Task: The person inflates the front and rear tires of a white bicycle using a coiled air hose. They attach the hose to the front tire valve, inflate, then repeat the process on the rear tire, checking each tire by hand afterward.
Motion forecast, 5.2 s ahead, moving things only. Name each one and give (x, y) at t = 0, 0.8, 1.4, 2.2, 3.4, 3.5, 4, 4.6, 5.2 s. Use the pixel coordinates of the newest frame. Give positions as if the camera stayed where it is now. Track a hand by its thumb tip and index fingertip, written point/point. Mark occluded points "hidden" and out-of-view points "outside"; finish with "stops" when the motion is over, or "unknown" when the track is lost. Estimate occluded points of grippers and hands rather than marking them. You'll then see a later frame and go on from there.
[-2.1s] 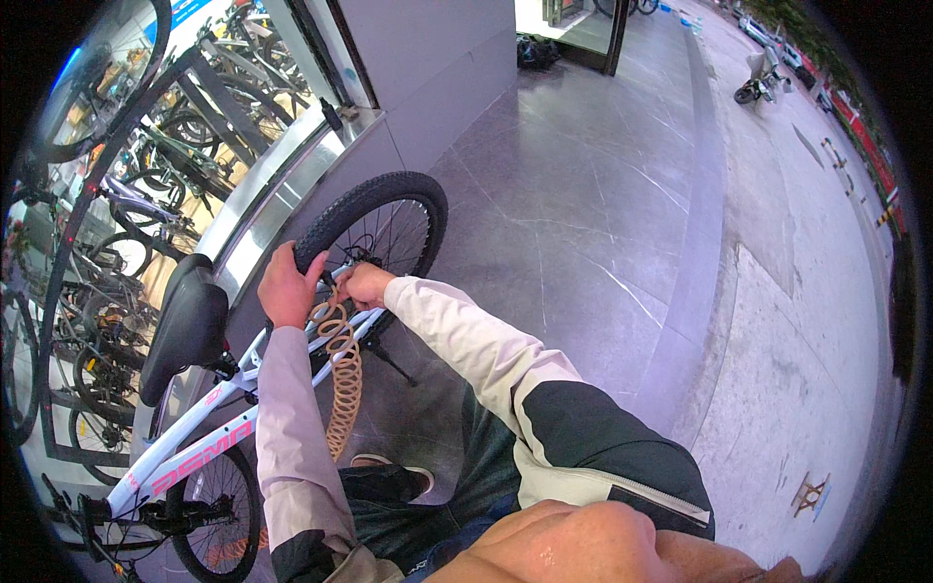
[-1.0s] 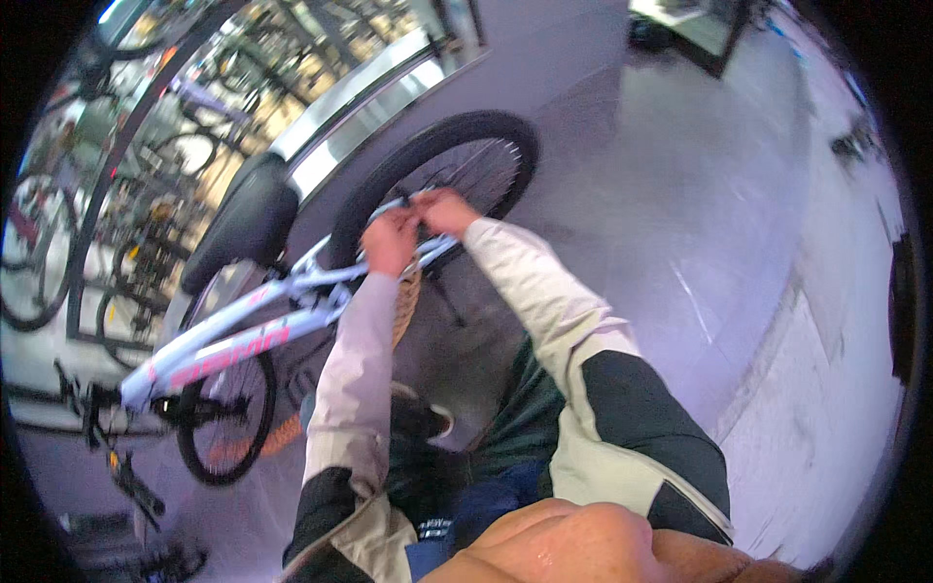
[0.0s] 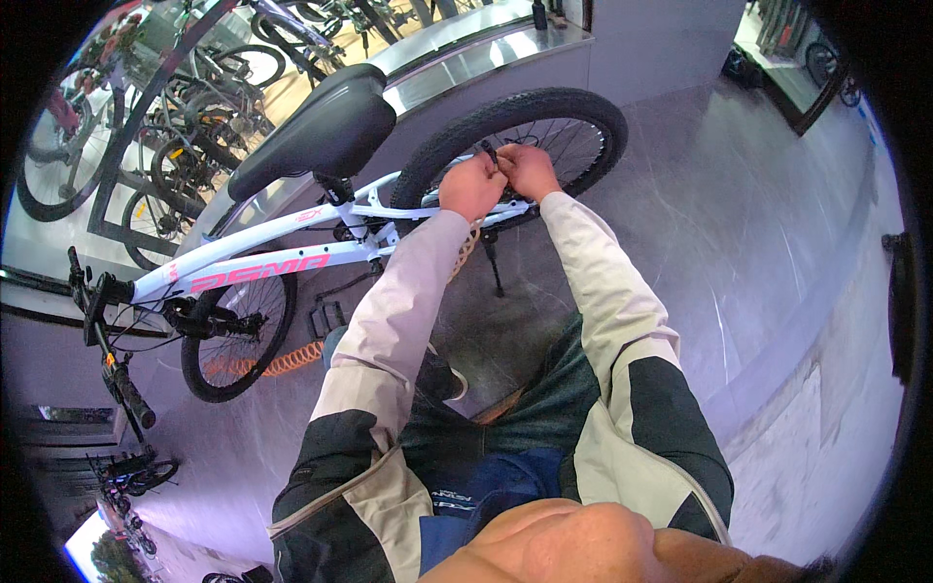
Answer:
orange coiled air hose: (466, 248) (429, 307) (293, 352) stops
left hand: (498, 177)/(486, 177) (461, 255)/(451, 254) (473, 270)/(462, 265) (474, 275)/(464, 269) (473, 281)/(464, 275) stops
right hand: (498, 160)/(498, 152) (514, 153)/(509, 153) (510, 146)/(506, 144) (506, 138)/(497, 144) stops

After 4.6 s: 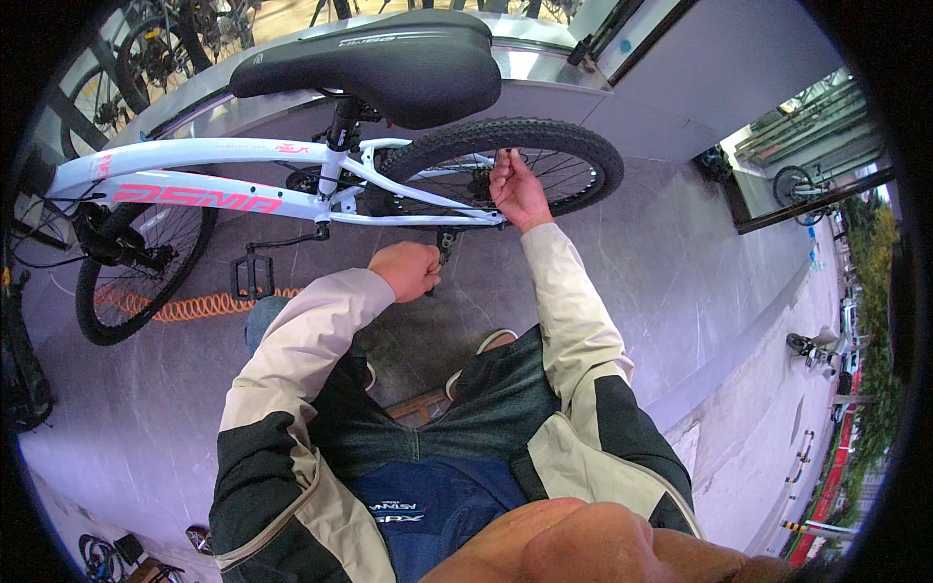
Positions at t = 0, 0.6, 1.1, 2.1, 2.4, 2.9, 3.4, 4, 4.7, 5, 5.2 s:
orange coiled air hose: (213, 305) (212, 303) (214, 304) (212, 305) (212, 309) (253, 282) (261, 276) (253, 281) (250, 290) (231, 356) (158, 404)
left hand: (434, 281)/(425, 272) (434, 281)/(426, 272) (434, 283)/(426, 274) (445, 252)/(437, 243) (447, 267)/(448, 249) (111, 214)/(59, 197) (93, 215)/(52, 233) (97, 210)/(57, 226) (249, 308)/(271, 289) (133, 452)/(131, 438) (131, 514)/(122, 508)
right hand: (517, 151)/(505, 152) (517, 150)/(506, 153) (516, 148)/(504, 153) (523, 202)/(520, 199) (452, 232)/(455, 229) (431, 286)/(431, 272) (435, 280)/(443, 274) (427, 283)/(436, 278) (275, 281)/(281, 289) (294, 328)/(267, 301) (329, 253)/(314, 232)

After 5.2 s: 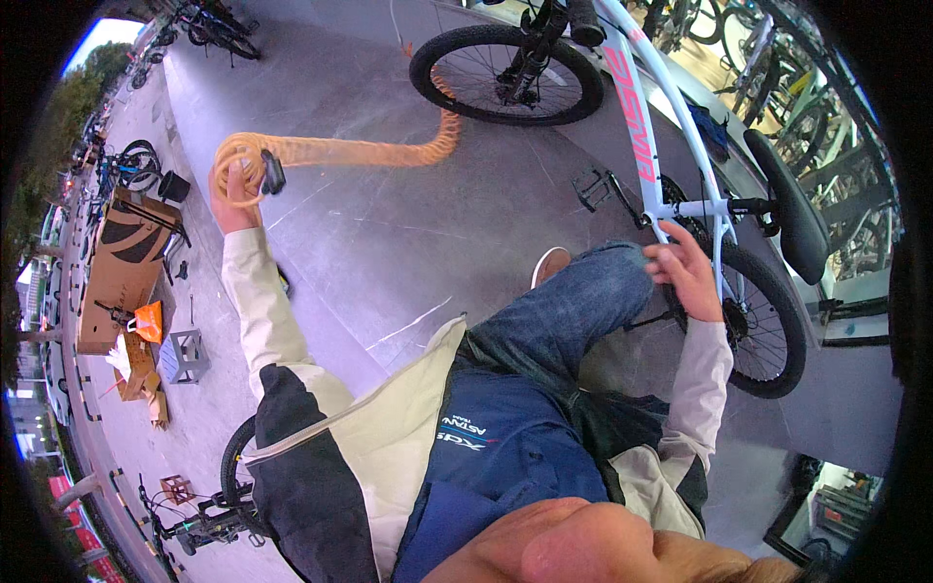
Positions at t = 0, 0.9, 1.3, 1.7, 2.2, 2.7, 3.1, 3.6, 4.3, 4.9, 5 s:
orange coiled air hose: (350, 152) (310, 160) (310, 160) (310, 160) (310, 160) (310, 160) (310, 160) (310, 160) (296, 214) (267, 337) (262, 353)
left hand: (240, 166)/(238, 153) (606, 268)/(621, 271) (597, 261)/(595, 272) (420, 226)/(432, 240) (328, 116)/(329, 119) (318, 122)/(320, 127) (259, 192)/(262, 197) (291, 221)/(297, 228) (312, 291)/(320, 285) (279, 386)/(283, 379) (278, 420)/(282, 415)
right hand: (661, 252)/(660, 226) (683, 296)/(679, 301) (630, 323)/(642, 312) (630, 324)/(639, 315) (562, 296)/(571, 310) (530, 142)/(542, 156) (417, 79)/(429, 83) (318, 140)/(324, 136) (345, 284)/(341, 285) (210, 394)/(214, 400) (202, 410)/(207, 415)

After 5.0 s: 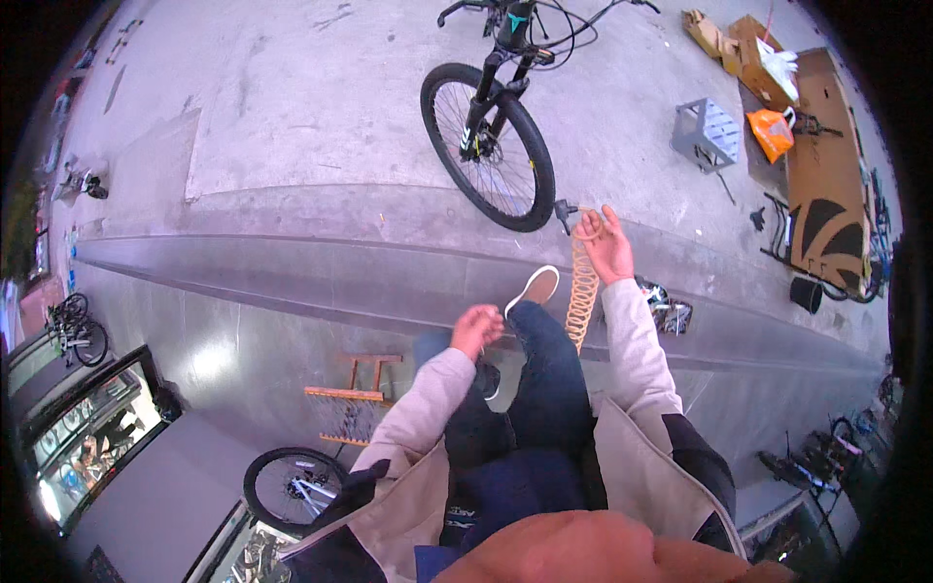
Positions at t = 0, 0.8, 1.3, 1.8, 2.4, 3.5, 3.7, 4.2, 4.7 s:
orange coiled air hose: (582, 289) (598, 201) (585, 243) (569, 240) (566, 236) (561, 243) stops
black mountain bike: (496, 95) (499, 93) (493, 115) (489, 122) (490, 133) stops
left hand: (490, 311)/(493, 310) (479, 130)/(465, 122) (476, 119)/(463, 108) (462, 139)/(451, 132) (517, 224)/(516, 220) (510, 210)/(511, 211) (515, 211)/(516, 210) (510, 204)/(514, 214) (514, 211)/(515, 212)
right hand: (609, 223)/(604, 208) (539, 169)/(553, 159) (544, 212)/(540, 204) (539, 209)/(542, 212) (534, 197)/(534, 201) (522, 193)/(529, 196) stops

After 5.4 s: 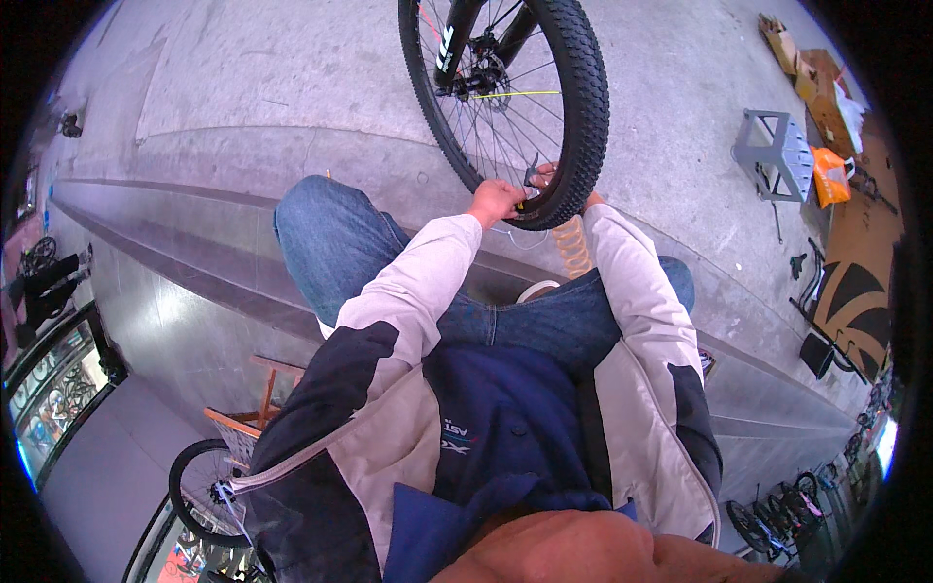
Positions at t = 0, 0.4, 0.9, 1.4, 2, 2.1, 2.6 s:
left hand: (525, 192)/(521, 197) (524, 190)/(523, 195) (526, 191)/(520, 196) (506, 178)/(507, 182) (535, 242)/(502, 179) (538, 241)/(501, 176) (533, 236)/(510, 189)
right hand: (540, 173)/(540, 167) (541, 170)/(543, 167) (544, 169)/(546, 165) (536, 174)/(537, 168) (525, 188)/(519, 175) (526, 192)/(520, 178) (527, 188)/(517, 169)

